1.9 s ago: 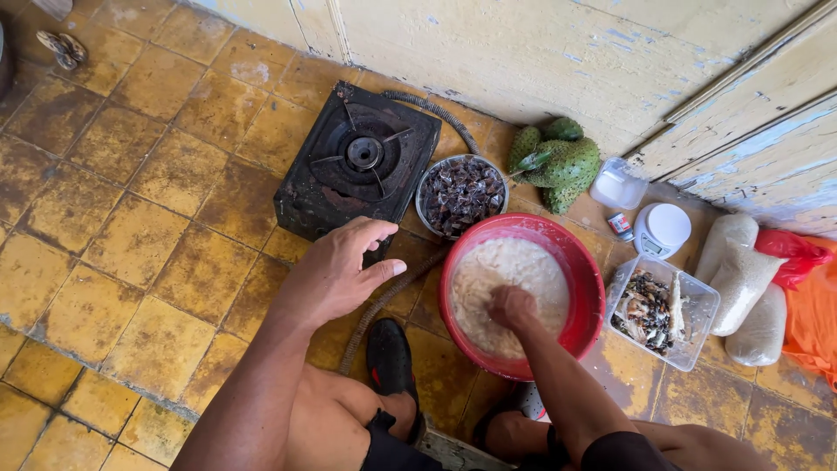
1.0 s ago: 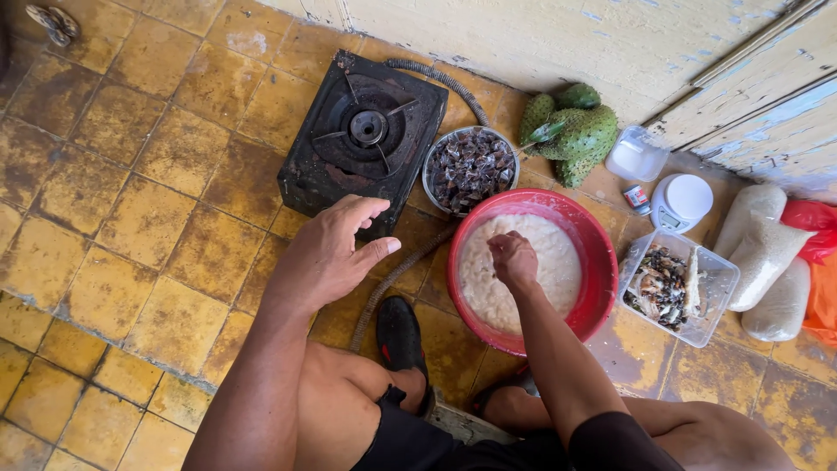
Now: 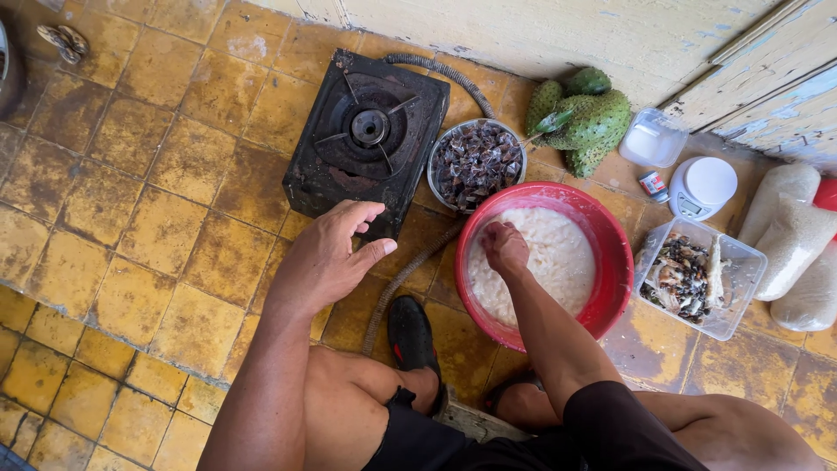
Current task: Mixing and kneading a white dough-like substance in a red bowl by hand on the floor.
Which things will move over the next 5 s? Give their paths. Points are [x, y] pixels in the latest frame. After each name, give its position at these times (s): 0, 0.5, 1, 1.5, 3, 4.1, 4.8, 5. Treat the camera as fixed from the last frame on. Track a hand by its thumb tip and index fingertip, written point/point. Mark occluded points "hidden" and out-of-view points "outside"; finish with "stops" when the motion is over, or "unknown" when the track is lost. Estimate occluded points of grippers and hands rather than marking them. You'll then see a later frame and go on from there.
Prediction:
white dough-like pulp: [530, 266] [530, 267] [530, 269] [531, 269] [546, 272] [531, 270] stops
left hand: [389, 239]/[382, 206] [389, 241]/[382, 209] [395, 240]/[385, 209] [412, 245]/[408, 216] [514, 259]/[508, 262] [391, 211]/[392, 215] [375, 229]/[367, 238] [380, 226]/[368, 229]
right hand: [483, 239]/[485, 236] [493, 250]/[495, 245] [498, 246]/[493, 245] [493, 251]/[500, 242] [526, 259]/[523, 230] [514, 255]/[521, 257] [514, 278]/[512, 265] [520, 280]/[532, 250]

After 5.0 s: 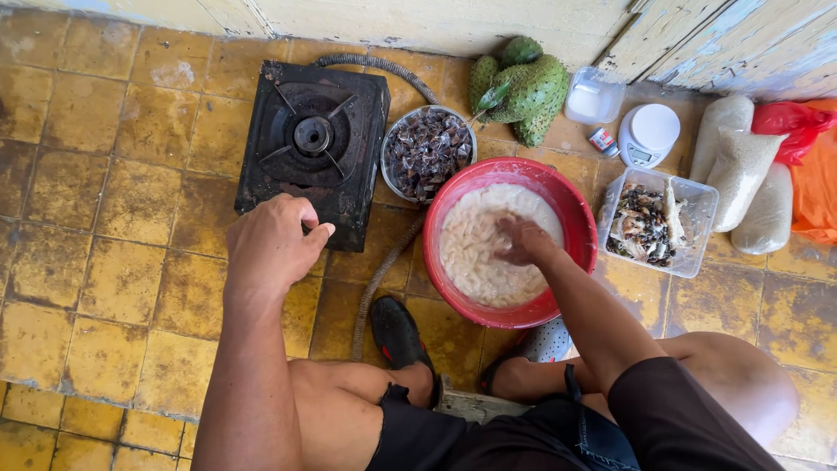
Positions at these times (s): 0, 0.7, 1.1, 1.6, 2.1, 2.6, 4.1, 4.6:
left hand: [324, 232]/[314, 238] [319, 237]/[308, 248] [318, 234]/[308, 235] [310, 233]/[298, 219] [315, 237]/[303, 215] [326, 234]/[312, 211] [455, 302]/[443, 312] [466, 307]/[470, 320]
right hand: [491, 258]/[498, 226] [493, 246]/[519, 232] [470, 281]/[481, 269] [497, 271]/[520, 241] [468, 252]/[484, 259] [477, 269]/[483, 250] [483, 252]/[491, 248] [456, 242]/[462, 217]

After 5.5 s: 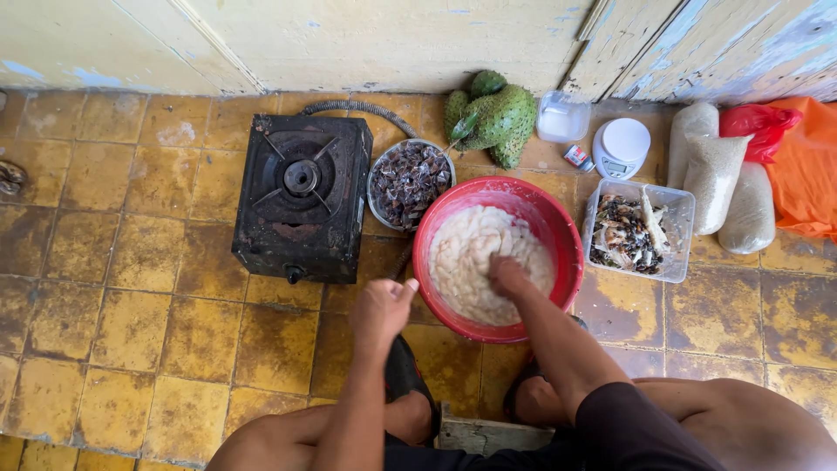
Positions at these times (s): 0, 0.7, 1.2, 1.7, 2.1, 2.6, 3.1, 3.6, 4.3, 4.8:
left hand: [414, 286]/[404, 300] [297, 289]/[284, 285] [290, 296]/[278, 283] [290, 299]/[277, 283] [280, 302]/[268, 283] [279, 305]/[262, 286] [280, 307]/[262, 287] [285, 305]/[267, 283] [296, 303]/[280, 282] [300, 300]/[285, 280]
right hand: [488, 274]/[493, 268] [479, 293]/[499, 271] [496, 265]/[500, 247] [460, 262]/[462, 282] [482, 290]/[504, 284] [458, 255]/[471, 254] [511, 251]/[504, 238] [504, 277]/[515, 268] [509, 269]/[513, 266] [500, 272]/[512, 265]

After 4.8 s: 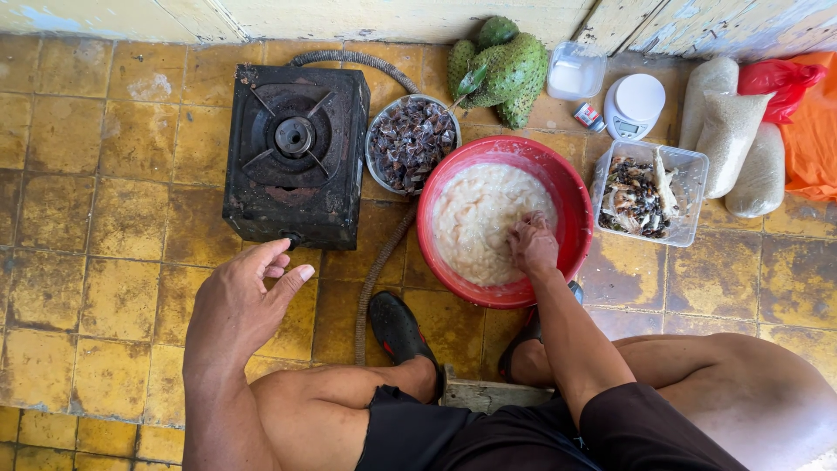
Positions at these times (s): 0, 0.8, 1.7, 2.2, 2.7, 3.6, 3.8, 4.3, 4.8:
left hand: [306, 268]/[288, 246] [408, 229]/[411, 217] [456, 221]/[452, 227] [358, 191]/[365, 198] [267, 220]/[270, 219] [265, 270]/[261, 276] [271, 270]/[269, 278] [257, 277]/[258, 277] [267, 269]/[251, 264]
right hand: [505, 237]/[517, 230] [491, 218]/[481, 216] [485, 224]/[467, 216] [508, 215]/[512, 204] [485, 245]/[486, 243] [472, 240]/[467, 211] [451, 250]/[442, 219] [467, 252]/[476, 248] [493, 206]/[499, 201]

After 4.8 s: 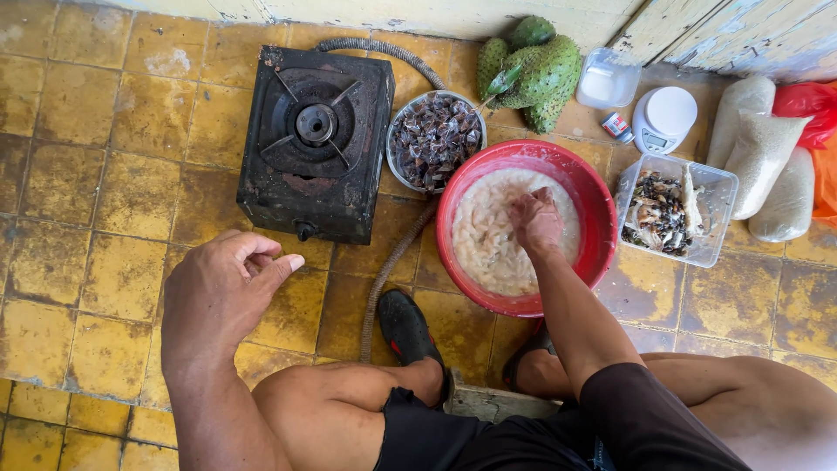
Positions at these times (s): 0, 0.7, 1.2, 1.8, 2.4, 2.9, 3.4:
white dough-like pulp: [514, 232] [515, 231] [514, 231] [515, 229] [519, 230] [532, 229] [530, 229]
left hand: [295, 263]/[276, 256] [310, 260]/[292, 248] [332, 254]/[314, 238] [343, 249]/[322, 234] [445, 233]/[445, 228] [486, 222]/[490, 225] [489, 220]/[488, 229]
right hand: [511, 210]/[517, 206] [516, 206]/[519, 206] [524, 206]/[527, 204] [522, 205]/[523, 208] [517, 215]/[507, 218] [520, 219]/[500, 221] [515, 225]/[495, 225]

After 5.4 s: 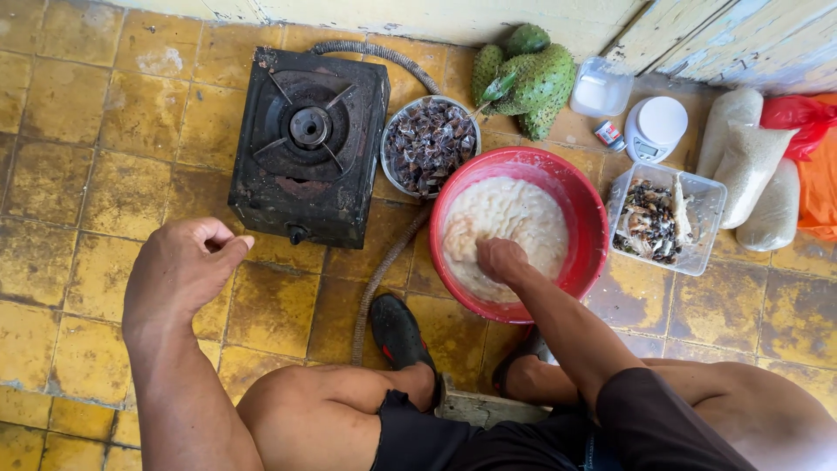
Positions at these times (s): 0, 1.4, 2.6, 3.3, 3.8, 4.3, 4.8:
left hand: [248, 241]/[235, 262] [245, 258]/[243, 265] [325, 208]/[318, 225] [324, 199]/[318, 201] stops
right hand: [486, 248]/[482, 243] [492, 257]/[492, 257] [484, 245]/[478, 232] [486, 231]/[481, 226] [474, 209]/[473, 210] [497, 231]/[489, 224] [500, 247]/[517, 219]

